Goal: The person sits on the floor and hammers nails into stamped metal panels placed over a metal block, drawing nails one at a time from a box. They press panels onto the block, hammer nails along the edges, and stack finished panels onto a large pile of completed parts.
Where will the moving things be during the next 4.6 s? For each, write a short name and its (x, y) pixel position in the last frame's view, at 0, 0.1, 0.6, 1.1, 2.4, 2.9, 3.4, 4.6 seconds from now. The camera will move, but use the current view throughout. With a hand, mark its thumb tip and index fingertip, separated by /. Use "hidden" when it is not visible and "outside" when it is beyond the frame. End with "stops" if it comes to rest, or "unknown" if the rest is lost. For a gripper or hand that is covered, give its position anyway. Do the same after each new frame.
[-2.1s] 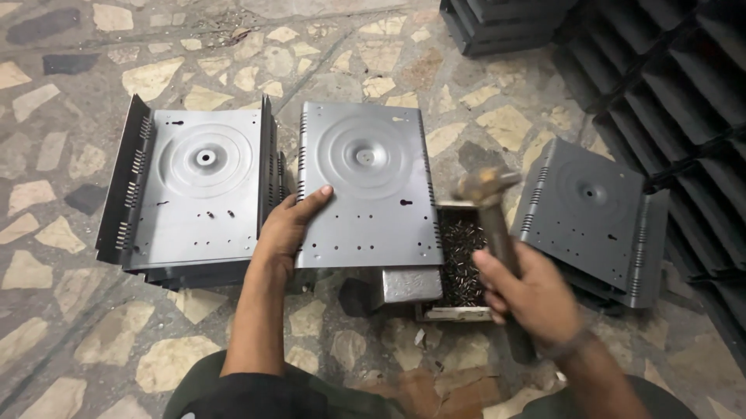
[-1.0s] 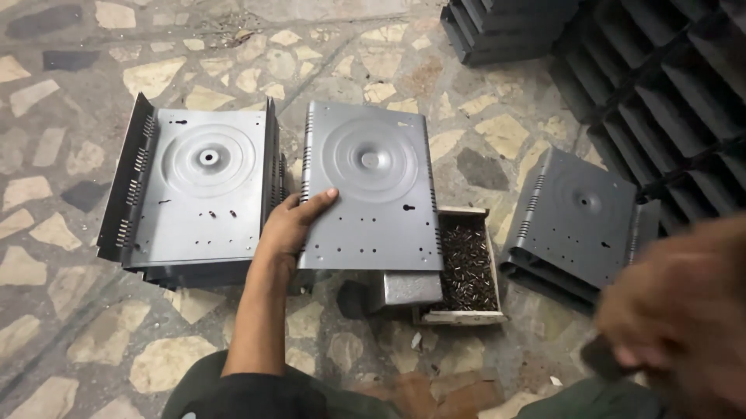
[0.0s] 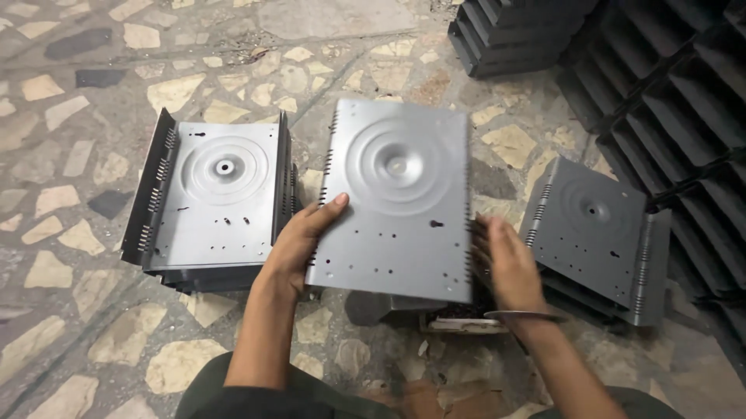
gray stamped metal panel: (394, 200) (397, 195) (212, 168) (215, 183) (208, 187) stops
left hand: (341, 197)/(349, 206) (330, 192)/(341, 199) (160, 171)/(165, 176) (161, 191)/(165, 194) (321, 191)/(290, 181) (320, 195)/(287, 183) (380, 221)/(367, 203) (404, 234)/(405, 220)
right hand: (489, 227)/(474, 223) (479, 207)/(454, 198) (287, 175)/(288, 163) (276, 189)/(287, 173) (448, 301)/(448, 283) (440, 303)/(439, 294) (449, 291)/(444, 280) (441, 254)/(440, 240)

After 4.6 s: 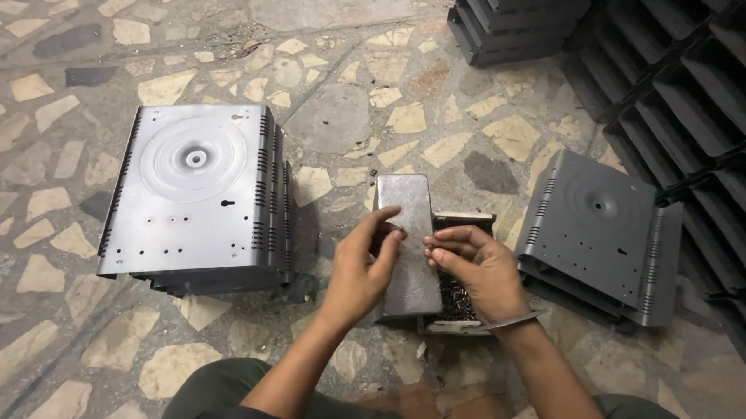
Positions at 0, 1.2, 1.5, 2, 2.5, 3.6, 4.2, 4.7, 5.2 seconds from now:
gray stamped metal panel: (589, 228) (589, 228) (589, 228) (632, 188) (413, 188) (425, 212) stops
small dark nail: (402, 234) (400, 247) (398, 249) (398, 249) hidden hidden hidden hidden hidden
left hand: (397, 234)/(398, 219) (398, 253)/(398, 242) (400, 252)/(390, 223) (368, 214)/(372, 205) (360, 198)/(382, 197) (385, 206)/(378, 195) (381, 204)/(376, 197) (379, 203)/(374, 198) (379, 205)/(367, 202)
right hand: (439, 253)/(438, 238) (426, 253)/(427, 222) (524, 243)/(538, 215) (660, 216)/(656, 210) (470, 255)/(458, 231) (487, 238)/(476, 232) stops

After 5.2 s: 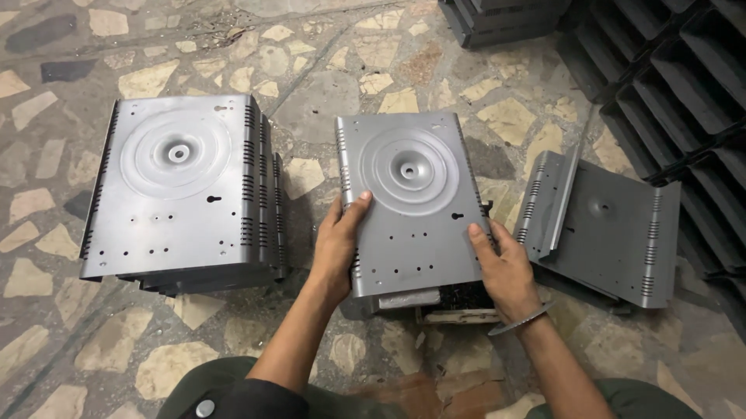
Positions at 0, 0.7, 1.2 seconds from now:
left hand: (364, 197)/(353, 195) (371, 207)/(370, 204) (374, 208)/(373, 206)
right hand: (473, 227)/(464, 222) (476, 284)/(489, 265) (507, 243)/(506, 255)

